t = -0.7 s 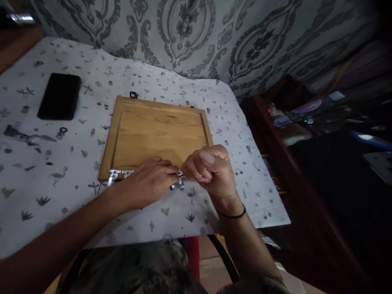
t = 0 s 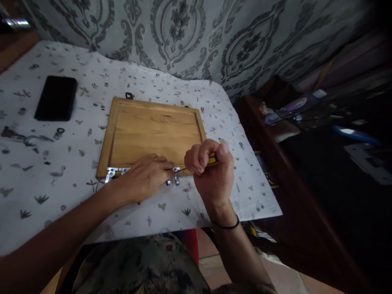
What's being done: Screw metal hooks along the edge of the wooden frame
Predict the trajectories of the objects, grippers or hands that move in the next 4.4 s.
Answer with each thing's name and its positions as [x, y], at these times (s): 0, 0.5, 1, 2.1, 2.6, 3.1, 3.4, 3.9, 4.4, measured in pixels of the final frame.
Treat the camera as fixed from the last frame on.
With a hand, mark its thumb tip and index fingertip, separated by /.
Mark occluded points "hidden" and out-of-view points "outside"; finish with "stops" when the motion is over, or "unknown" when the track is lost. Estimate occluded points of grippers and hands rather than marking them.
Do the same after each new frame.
yellow-handled screwdriver: [204, 163] [202, 163] [199, 157] [202, 155] [204, 154] [194, 157] [193, 160] [193, 158] [196, 158]
right hand: [217, 136]/[207, 169] [203, 141]/[189, 170] [207, 132]/[208, 170] [212, 125]/[208, 164] [238, 122]/[208, 150] [199, 127]/[207, 159] [209, 129]/[198, 165] [197, 127]/[201, 160] [213, 125]/[202, 160]

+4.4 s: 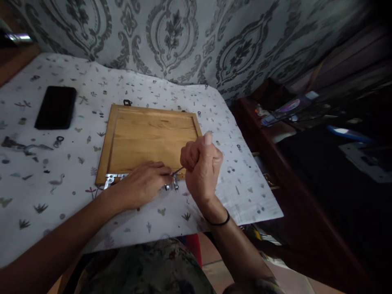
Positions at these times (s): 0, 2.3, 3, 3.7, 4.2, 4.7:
right hand: [207, 131]/[199, 165] [203, 138]/[195, 166] [196, 147]/[190, 145] [204, 135]/[206, 169] [205, 142]/[194, 169] [201, 138]/[201, 175]

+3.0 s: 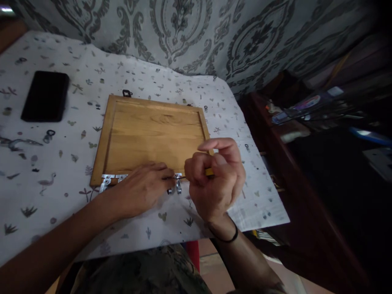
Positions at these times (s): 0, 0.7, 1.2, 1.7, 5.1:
right hand: [208, 152]/[201, 150] [223, 140]/[217, 178] [222, 148]/[204, 178] [219, 143]/[212, 186] [203, 143]/[190, 168]

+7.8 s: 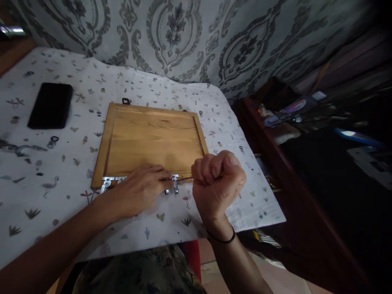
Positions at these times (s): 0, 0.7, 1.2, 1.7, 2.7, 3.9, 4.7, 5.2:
yellow-handled screwdriver: [205, 175] [199, 172] [199, 176] [196, 168] [201, 165] [195, 172] [202, 168] [189, 162]
right hand: [219, 150]/[218, 181] [211, 151]/[207, 184] [215, 163]/[202, 191] [206, 156]/[203, 182] [199, 147]/[188, 152] [219, 147]/[202, 188] [226, 137]/[212, 177] [199, 144]/[181, 143]

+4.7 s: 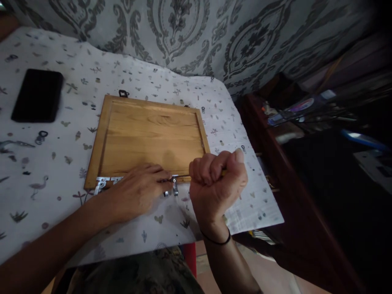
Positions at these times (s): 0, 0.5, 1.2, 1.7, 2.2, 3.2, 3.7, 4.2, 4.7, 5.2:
yellow-handled screwdriver: [207, 173] [193, 168] [204, 176] [193, 177] [204, 175] [207, 176] [200, 162] [204, 169] [202, 172] [204, 180]
right hand: [238, 139]/[218, 183] [206, 148]/[184, 145] [232, 145]/[214, 185] [199, 143]/[205, 183] [227, 147]/[203, 183] [227, 144]/[218, 187] [206, 131]/[207, 174] [225, 146]/[202, 152] [219, 148]/[218, 179] [218, 153]/[216, 190]

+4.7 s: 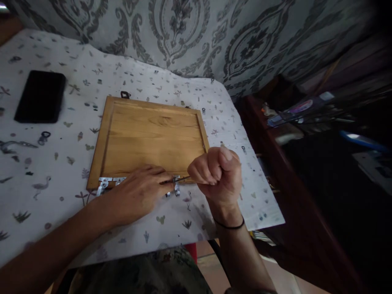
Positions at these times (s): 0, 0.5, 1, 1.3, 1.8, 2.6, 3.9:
yellow-handled screwdriver: [205, 171] [207, 180] [202, 181] [219, 189] [214, 203] [208, 207] [216, 206]
silver metal hook: [23, 144] [23, 144] [23, 144] [23, 144] [23, 144] [23, 144] [18, 134]
left hand: [156, 187]/[170, 194] [160, 187]/[171, 194] [161, 188]/[172, 194] [157, 184]/[172, 188] [142, 178]/[163, 179] outside outside/[8, 146]
right hand: [223, 148]/[220, 179] [222, 153]/[218, 190] [208, 158]/[205, 192] [244, 156]/[229, 195] [228, 167]/[211, 196] [218, 182]/[209, 213] [225, 182]/[212, 211]

